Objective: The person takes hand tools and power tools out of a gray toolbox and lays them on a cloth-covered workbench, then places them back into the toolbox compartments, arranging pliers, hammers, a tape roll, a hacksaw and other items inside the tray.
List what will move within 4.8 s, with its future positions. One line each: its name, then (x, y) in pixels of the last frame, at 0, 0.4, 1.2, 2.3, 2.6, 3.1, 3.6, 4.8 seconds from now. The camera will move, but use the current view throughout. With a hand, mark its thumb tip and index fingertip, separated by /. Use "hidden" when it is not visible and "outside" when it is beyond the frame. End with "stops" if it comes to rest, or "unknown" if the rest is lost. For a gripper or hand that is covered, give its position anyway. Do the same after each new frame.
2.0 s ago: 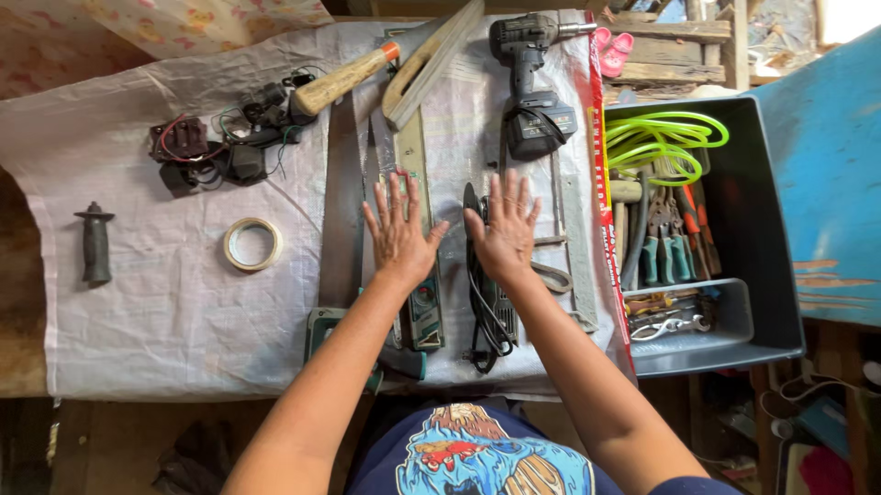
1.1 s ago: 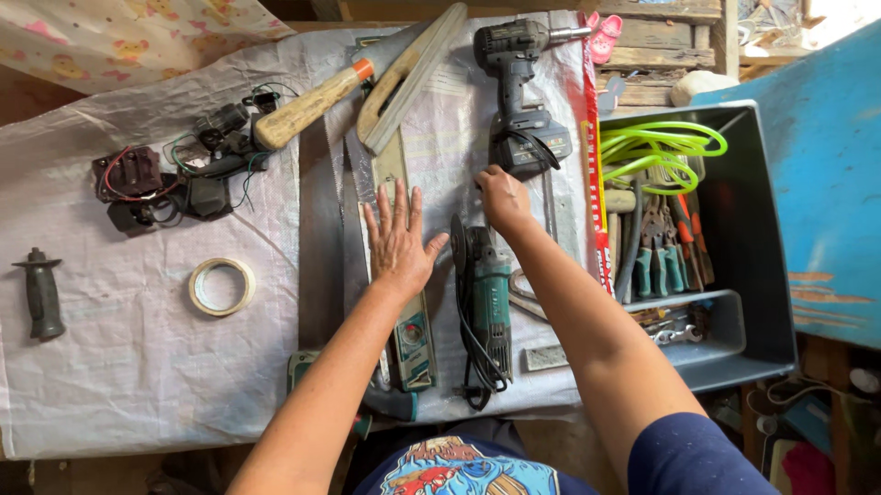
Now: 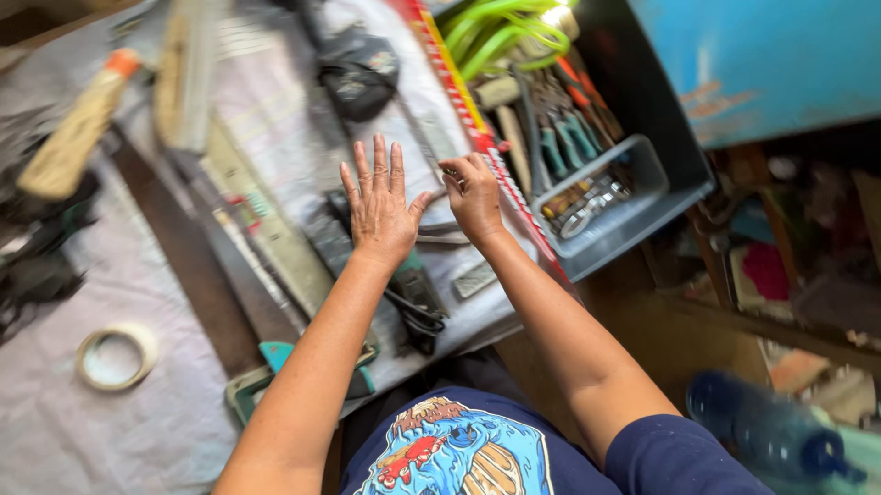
small metal bit: (443, 170) (553, 211) (564, 237) hidden hidden hidden hidden hidden
left hand: (432, 193)/(395, 142) (535, 216)/(528, 162) (584, 230)/(593, 186) (565, 200)/(559, 146) (495, 210)/(468, 155) (302, 270)/(235, 247) (195, 316)/(115, 302) (162, 325)/(85, 314)
right hand: (446, 177)/(444, 166) (553, 213)/(554, 205) (569, 244)/(563, 236) (574, 171)/(611, 146) (497, 186)/(520, 147) (343, 241)/(341, 193) (212, 300)/(189, 251) (186, 312)/(166, 260)

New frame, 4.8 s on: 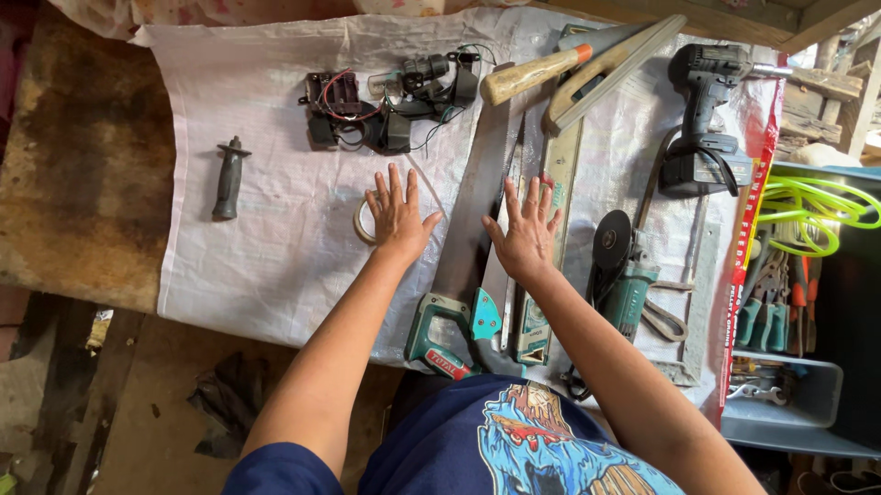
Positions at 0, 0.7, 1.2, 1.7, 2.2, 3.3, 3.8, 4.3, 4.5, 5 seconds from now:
bundle of black adapters with wires: (420, 110) (420, 110) (431, 98) (427, 118) (445, 144) (428, 145) (428, 145) (424, 154) (429, 162) (444, 185)
black battery holder with red wires: (333, 94) (333, 94) (333, 94) (333, 94) (333, 94) (344, 135) (345, 160) (337, 162) (341, 167) (369, 189)
black curved grinder guard: (358, 132) (358, 132) (358, 132) (358, 132) (358, 132) (372, 143) (365, 142) (361, 148) (361, 150) (347, 157)
black T-shaped plastic part: (321, 132) (321, 132) (321, 132) (321, 132) (321, 132) (339, 178) (312, 171) (303, 182) (306, 185) (324, 193)
left hand: (439, 216)/(409, 169) (449, 209)/(423, 159) (425, 145)/(397, 103) (434, 159)/(411, 131) (442, 181)/(415, 157) (318, 146)/(319, 148) (328, 173)/(318, 170) (320, 178)/(324, 174) (324, 183)/(331, 178) (351, 204)/(355, 203)
right hand: (485, 221)/(509, 179) (493, 227)/(519, 184) (494, 224)/(521, 180) (493, 227)/(520, 183) (482, 231)/(504, 183) (471, 234)/(489, 187) (407, 200)/(423, 148) (415, 198)/(426, 168) (436, 195)/(432, 180) (468, 212)/(448, 209)

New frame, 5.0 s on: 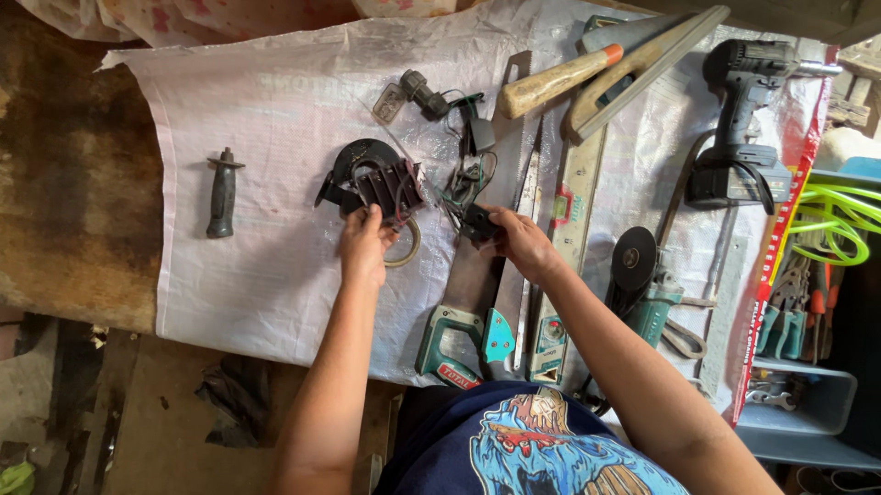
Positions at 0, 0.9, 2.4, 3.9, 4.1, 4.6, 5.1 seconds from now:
bundle of black adapters with wires: (471, 186) (496, 186) (489, 216) (589, 245) (628, 254) (673, 264) (699, 276)
black battery holder with red wires: (391, 190) (414, 188) stops
left hand: (374, 206)/(378, 205) (491, 173)/(493, 119) (482, 221)/(467, 196) (592, 269)/(572, 224) (641, 275)/(624, 234) (683, 287)/(651, 202) (712, 287)/(700, 220)
right hand: (497, 214)/(475, 210) (537, 208)/(516, 205) (508, 191)/(507, 193) (632, 239)/(587, 231) (679, 250)/(627, 238) (719, 266)/(668, 248) (754, 288)/(714, 261)

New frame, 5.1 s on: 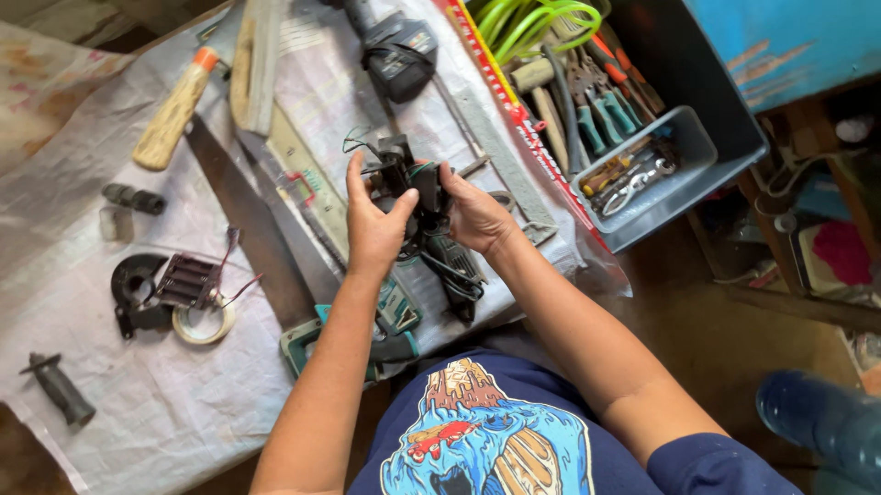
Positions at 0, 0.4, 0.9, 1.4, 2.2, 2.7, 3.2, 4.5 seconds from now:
bundle of black adapters with wires: (409, 190) (478, 179) (637, 190) (665, 194) (676, 179) (674, 180) (664, 172) (664, 172)
left hand: (413, 196)/(359, 153) (485, 174)/(446, 134) (637, 212)/(636, 138) (659, 199)/(681, 159) (670, 179)/(690, 152) (668, 174)/(680, 167) (654, 181)/(670, 151) (403, 207)/(345, 179)
right hand: (449, 165)/(417, 164) (538, 156)/(495, 157) (710, 185)/(669, 173) (719, 187)/(687, 173) (684, 183)/(704, 174) (656, 201)/(674, 187) (650, 183)/(686, 166) (432, 176)/(448, 124)

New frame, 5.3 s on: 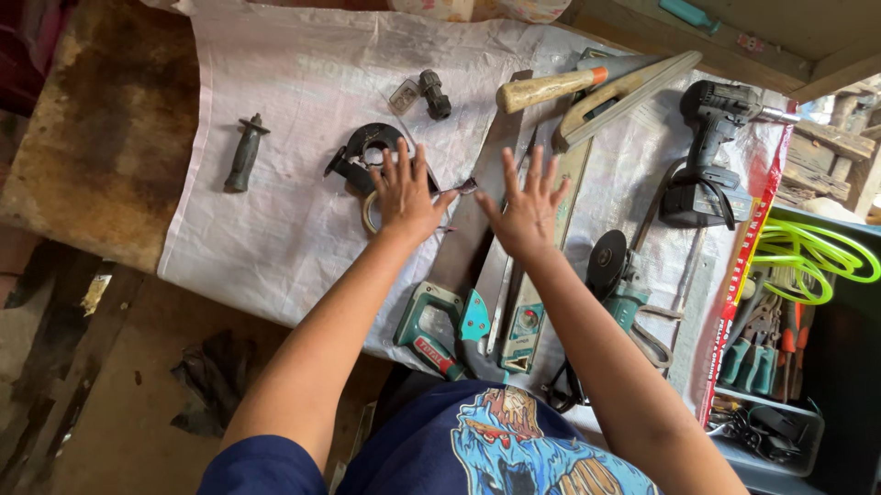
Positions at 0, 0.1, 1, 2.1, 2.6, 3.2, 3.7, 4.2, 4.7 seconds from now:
black battery holder with red wires: (422, 181) (422, 181) (445, 167) (461, 161) (506, 166) (650, 204) (784, 379) (692, 405) (681, 401)
left hand: (455, 192)/(417, 143) (442, 197)/(405, 143) (448, 201)/(431, 130) (444, 193)/(460, 129) (488, 196)/(512, 132) (623, 246)/(644, 229) (731, 419)/(725, 383) (694, 417)/(697, 388) (661, 409)/(672, 393)
right hand: (476, 196)/(507, 147) (462, 200)/(490, 151) (487, 194)/(505, 167) (497, 191)/(485, 198) (524, 195)/(513, 193) (645, 242)/(636, 232) (764, 404)/(759, 395) (679, 421)/(679, 423) (659, 420)/(657, 419)

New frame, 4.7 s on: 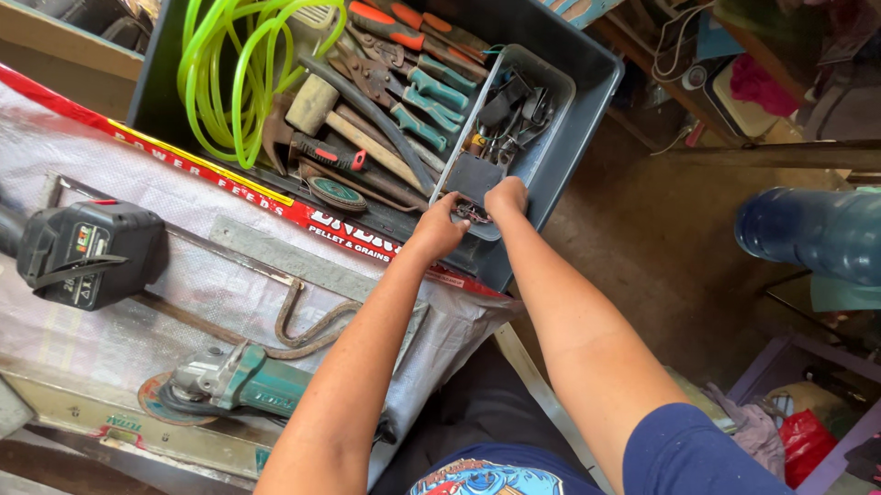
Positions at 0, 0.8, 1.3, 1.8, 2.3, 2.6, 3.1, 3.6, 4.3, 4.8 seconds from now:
black battery holder with red wires: (472, 179) (463, 185) (460, 213) (460, 213) (460, 213) (460, 213) (460, 213) (460, 213) hidden hidden
left hand: (467, 224)/(457, 194) (453, 231)/(458, 186) (409, 200)/(352, 145) (282, 284)/(166, 238) (112, 483)/outside outside outside outside outside outside
right hand: (495, 198)/(496, 197) (481, 208)/(487, 188) (426, 125)/(460, 69) (289, 202)/(306, 118) (93, 422)/(50, 335) outside outside outside outside outside

